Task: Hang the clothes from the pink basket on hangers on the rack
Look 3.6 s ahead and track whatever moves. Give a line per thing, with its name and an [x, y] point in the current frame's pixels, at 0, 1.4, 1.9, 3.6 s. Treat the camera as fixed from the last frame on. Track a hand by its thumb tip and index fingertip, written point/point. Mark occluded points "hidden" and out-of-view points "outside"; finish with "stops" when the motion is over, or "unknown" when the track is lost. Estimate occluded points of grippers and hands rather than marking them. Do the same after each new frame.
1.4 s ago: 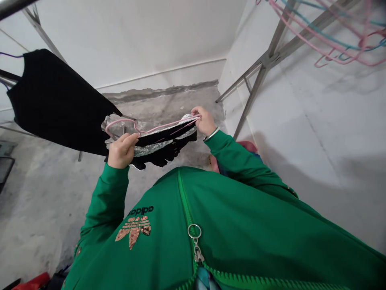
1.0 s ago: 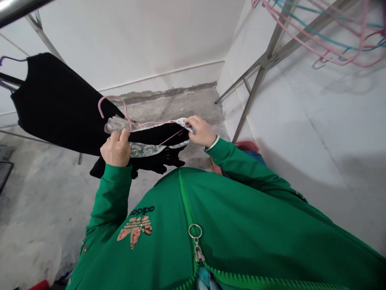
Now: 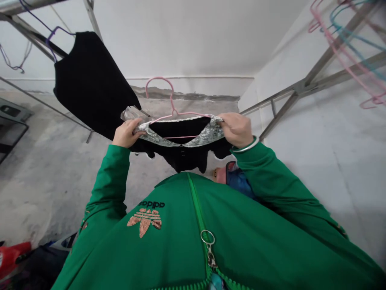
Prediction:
black top with white lace collar: [182, 145] [173, 142] [131, 112] [165, 111]
pink hanger: [176, 118] [135, 90] [80, 45] hidden
blue ruffled dress: [240, 182] hidden hidden [250, 184]
left hand: [145, 132]/[141, 120] [128, 138]/[124, 128] [128, 167]/[129, 161] [204, 177]/[206, 176]
right hand: [218, 121]/[213, 119] [174, 114]/[172, 116] [98, 79]/[104, 83] [250, 181]/[251, 182]

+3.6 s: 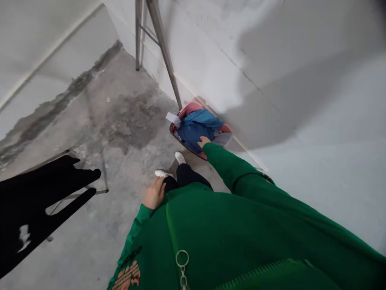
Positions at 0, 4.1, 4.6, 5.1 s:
blue ruffled dress: [198, 129] [123, 206] [146, 188] [102, 227]
left hand: [164, 184]/[165, 178] [19, 233]/[41, 224] [132, 212]/[126, 204] outside

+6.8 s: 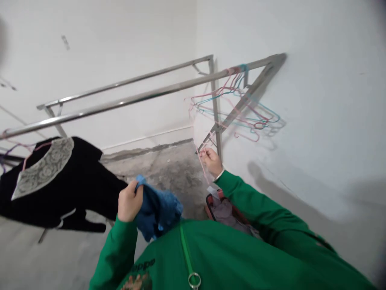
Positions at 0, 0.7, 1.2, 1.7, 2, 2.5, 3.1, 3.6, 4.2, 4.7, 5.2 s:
blue ruffled dress: [158, 211] [158, 201] [149, 217] [149, 217] [157, 214] [149, 213] [147, 220] [137, 223] [144, 220] [152, 214] [150, 207]
pink hanger: [206, 155] [163, 160] [175, 169] [167, 206] [165, 196] [160, 174] [144, 185] [141, 183] [148, 188] [143, 192] [140, 185]
left hand: [141, 183]/[142, 188] [129, 198]/[129, 191] [134, 187]/[132, 194] [144, 193]/[144, 195] [150, 196]/[149, 193] [138, 190]/[139, 191] [121, 203]/[122, 201] [118, 203]/[120, 201] [124, 207]/[126, 206] [119, 210]/[122, 206] [117, 202]/[120, 199]
right hand: [200, 150]/[201, 152] [169, 177]/[174, 175] [183, 173]/[180, 167] [165, 202]/[166, 207] [158, 190]/[161, 191] [161, 205]/[163, 203] [178, 206]/[175, 200] [161, 210]/[165, 212] [170, 205]/[167, 199] [189, 184]/[185, 182] [190, 199]/[186, 198]

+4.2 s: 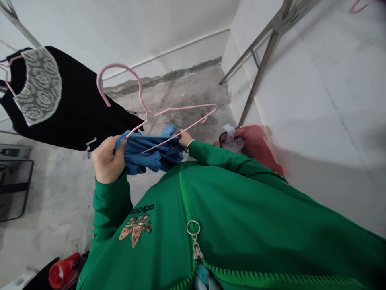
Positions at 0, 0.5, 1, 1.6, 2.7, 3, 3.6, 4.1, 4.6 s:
blue ruffled dress: [152, 152] [160, 148] [157, 141] [159, 141] [176, 135] [170, 126] [174, 148] [138, 148] [102, 138]
pink hanger: [151, 121] [147, 127] [143, 119] [146, 120] [162, 108] [147, 94] [148, 115] [75, 87] [2, 70]
left hand: [123, 141]/[127, 140] [124, 143]/[127, 140] [119, 136]/[122, 133] [122, 137]/[125, 134] [140, 122]/[142, 121] [121, 109]/[122, 111] [122, 122]/[126, 121] [124, 154]/[120, 146] [126, 175]/[127, 168]
right hand: [179, 140]/[176, 135] [203, 120]/[199, 117] [203, 134]/[197, 134] [188, 112]/[185, 113] [200, 99]/[200, 99] [207, 94]/[208, 80] [200, 120]/[200, 127] [124, 102]/[139, 106] [54, 98]/[64, 103]

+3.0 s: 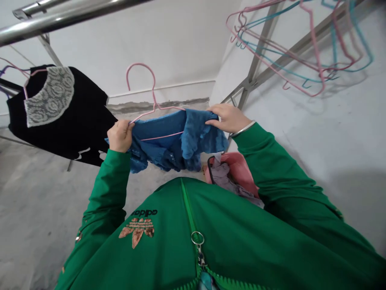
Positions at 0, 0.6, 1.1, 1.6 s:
blue ruffled dress: [172, 142] [175, 160] [145, 156] [106, 145]
pink hanger: [157, 114] [156, 131] [105, 100] [39, 77]
left hand: [133, 122]/[132, 124] [131, 133]/[133, 133] [121, 165]/[118, 156] [117, 187]/[119, 180]
right hand: [204, 121]/[204, 112] [199, 139]/[198, 145] [145, 117]/[152, 122] [73, 104]/[80, 110]

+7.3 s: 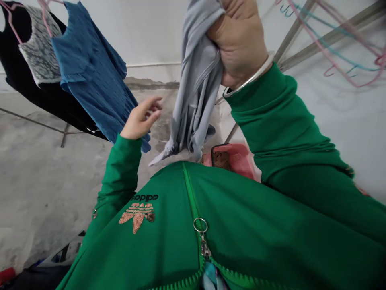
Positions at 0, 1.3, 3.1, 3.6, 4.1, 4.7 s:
light grey garment: [196, 85] [210, 100] [266, 157] [235, 140] [181, 128] [158, 135]
left hand: [166, 118]/[169, 108] [118, 73]/[128, 74] [182, 159]/[181, 159] [164, 141]/[165, 134] [135, 113]/[137, 113] [141, 109]/[144, 108]
right hand: [195, 3]/[193, 18] [313, 27]/[296, 36] unknown

